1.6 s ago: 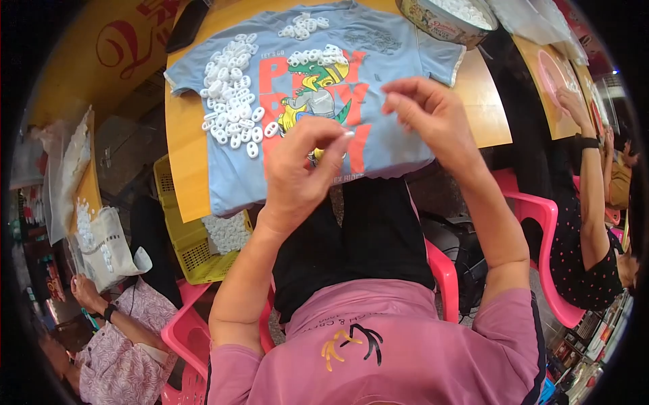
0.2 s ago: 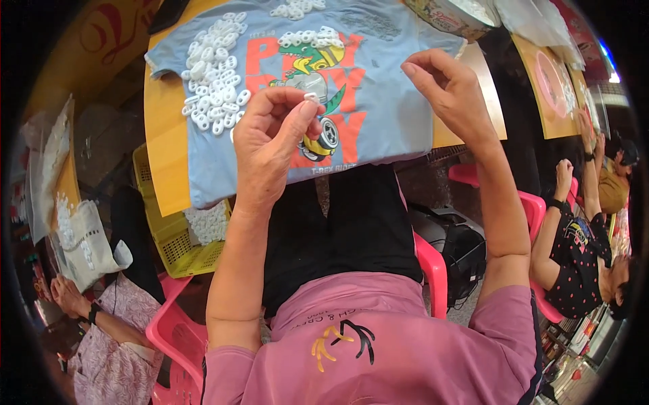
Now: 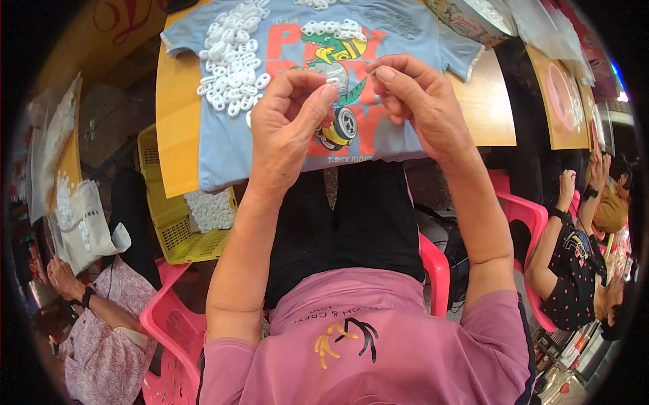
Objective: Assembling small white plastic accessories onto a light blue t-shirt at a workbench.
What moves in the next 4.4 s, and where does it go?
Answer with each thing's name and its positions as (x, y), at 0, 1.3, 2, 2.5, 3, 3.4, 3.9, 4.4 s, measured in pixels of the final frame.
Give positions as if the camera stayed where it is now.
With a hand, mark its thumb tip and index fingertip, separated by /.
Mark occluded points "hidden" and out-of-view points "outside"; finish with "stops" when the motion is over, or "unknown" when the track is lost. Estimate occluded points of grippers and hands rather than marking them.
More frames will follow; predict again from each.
small metal spring: (369, 73) (341, 79) (337, 82) (342, 83) (340, 87) hidden hidden hidden
right hand: (384, 71)/(370, 73) (349, 81)/(343, 75) (345, 87)/(347, 82) (355, 85)/(352, 78) (352, 91)/(354, 82) (364, 91)/(363, 80) (349, 95)/(349, 87) (353, 97)/(357, 91)

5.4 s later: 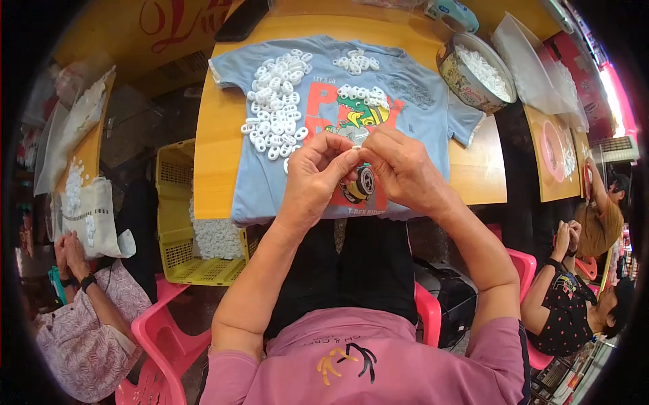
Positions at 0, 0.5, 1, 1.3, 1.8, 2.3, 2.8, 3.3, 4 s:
white oval cord-lock shell: hidden hidden hidden (393, 88) (366, 126) (363, 132) (365, 135) (371, 136) (361, 136)
left hand: (356, 153)/(353, 151) (357, 149)/(355, 147) (355, 149)/(353, 145) (355, 147)/(353, 144) (349, 143)/(349, 139) stops
right hand: (366, 156)/(372, 156) (383, 61)/(383, 56) (388, 73)/(388, 68) (399, 88)/(395, 78) (380, 127)/(369, 121) (373, 137)/(364, 123) (374, 139)/(367, 125) (381, 139)/(371, 124) (371, 143)/(363, 127)

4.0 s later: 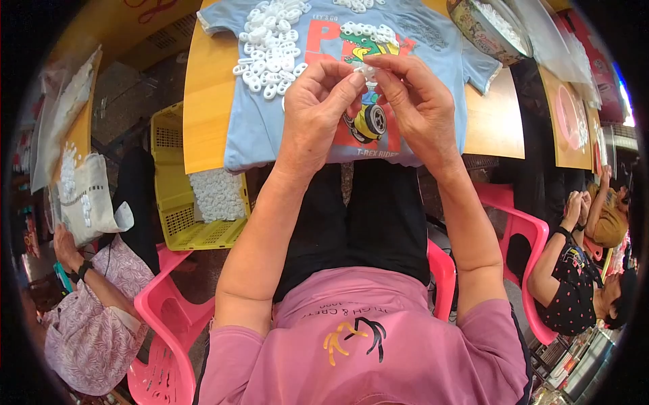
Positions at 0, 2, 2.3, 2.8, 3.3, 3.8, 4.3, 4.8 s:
white oval cord-lock shell: (369, 70) (403, 149) (397, 145) (383, 134) hidden hidden hidden hidden
white plastic cord-lock insert: hidden hidden hidden hidden hidden hidden (387, 67) (399, 100)
left hand: (359, 76)/(357, 75) (393, 141)/(430, 136) (394, 151)/(426, 138) (382, 139)/(418, 126) (174, 186)/(179, 178) (201, 202)/(196, 188) (353, 92)/(358, 74) (390, 105)/(404, 89)
right hand: (381, 77)/(372, 60) (416, 156)/(402, 70) (406, 153)/(397, 78) (402, 138)/(386, 61) (390, 23)/(389, 15) (364, 34)/(364, 23) (403, 64)/(389, 71) (410, 89)/(407, 109)

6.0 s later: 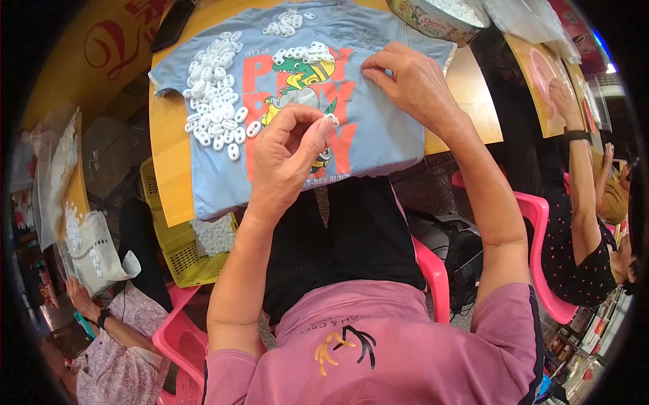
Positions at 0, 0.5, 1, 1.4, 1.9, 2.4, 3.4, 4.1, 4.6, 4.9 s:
white plastic cord-lock insert: (332, 119) (314, 106) (312, 106) (310, 103) (311, 104) (314, 103) (309, 100) stops
small metal spring: hidden hidden hidden (337, 96) (324, 96) (318, 99) hidden hidden hidden hidden
left hand: (327, 124)/(327, 124) (306, 113)/(309, 110) (302, 111)/(305, 108) (301, 107)/(306, 106) (307, 110)/(312, 107) (308, 109)/(314, 108) (307, 108)/(307, 109) stops
right hand: (373, 71)/(375, 64) (376, 69)/(376, 60) (356, 102)/(356, 90) (344, 99)/(344, 90) (330, 89)/(326, 97) (321, 93)/(323, 98) (318, 94)/(323, 101) (321, 98)/(326, 95) (324, 98)/(329, 96) (316, 103)/(324, 105)

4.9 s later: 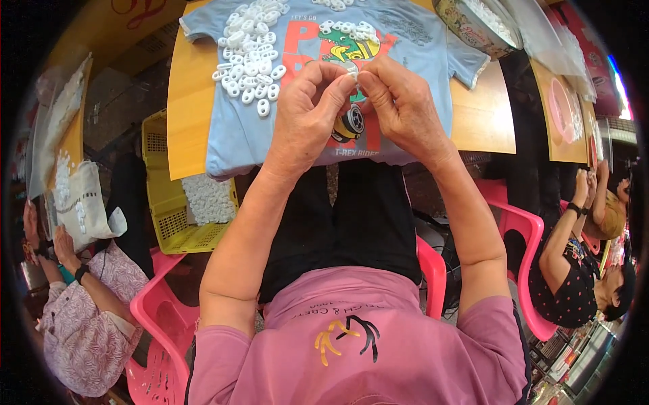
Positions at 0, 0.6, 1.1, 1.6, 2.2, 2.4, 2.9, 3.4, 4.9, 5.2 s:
white oval cord-lock shell: hidden hidden hidden hidden hidden hidden (340, 31) (369, 51) (368, 63) (369, 62)
right hand: (361, 77)/(366, 81) (364, 77)/(373, 74) (370, 77)/(371, 71) (362, 81)/(367, 76) (359, 82)/(358, 74) (376, 52)/(370, 48) (351, 35)/(356, 25) (380, 52)/(366, 43) (381, 68)/(371, 58) (381, 68)/(373, 59)

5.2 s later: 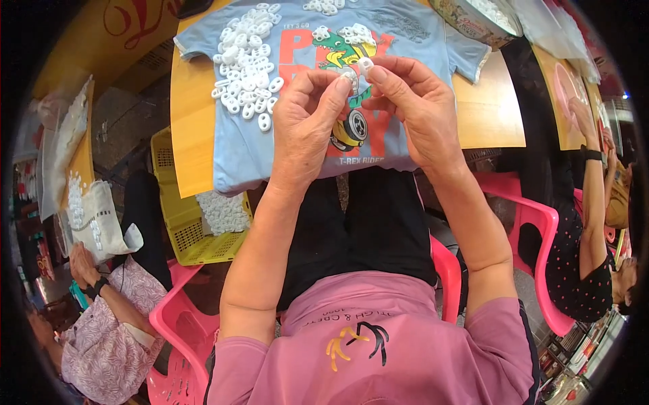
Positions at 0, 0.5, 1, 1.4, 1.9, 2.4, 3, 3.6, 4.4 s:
white oval cord-lock shell: (365, 66) (357, 70) (350, 72) (359, 70) (351, 108) (338, 130) (175, 203) hidden hidden
left hand: (344, 81)/(344, 82) (344, 81)/(342, 84) (341, 81)/(343, 84) (331, 71)/(345, 68) (346, 114)/(384, 99) (339, 144)/(376, 131) (176, 209)/(189, 182) (187, 213)/(177, 201) (359, 73)/(358, 65)
right hand: (378, 72)/(370, 62) (367, 79)/(365, 64) (360, 86)/(358, 69) (372, 75)/(366, 60) (380, 113)/(358, 58) (364, 139)/(354, 66) (417, 58)/(412, 50) (409, 59)/(410, 53) (394, 75)/(396, 72)

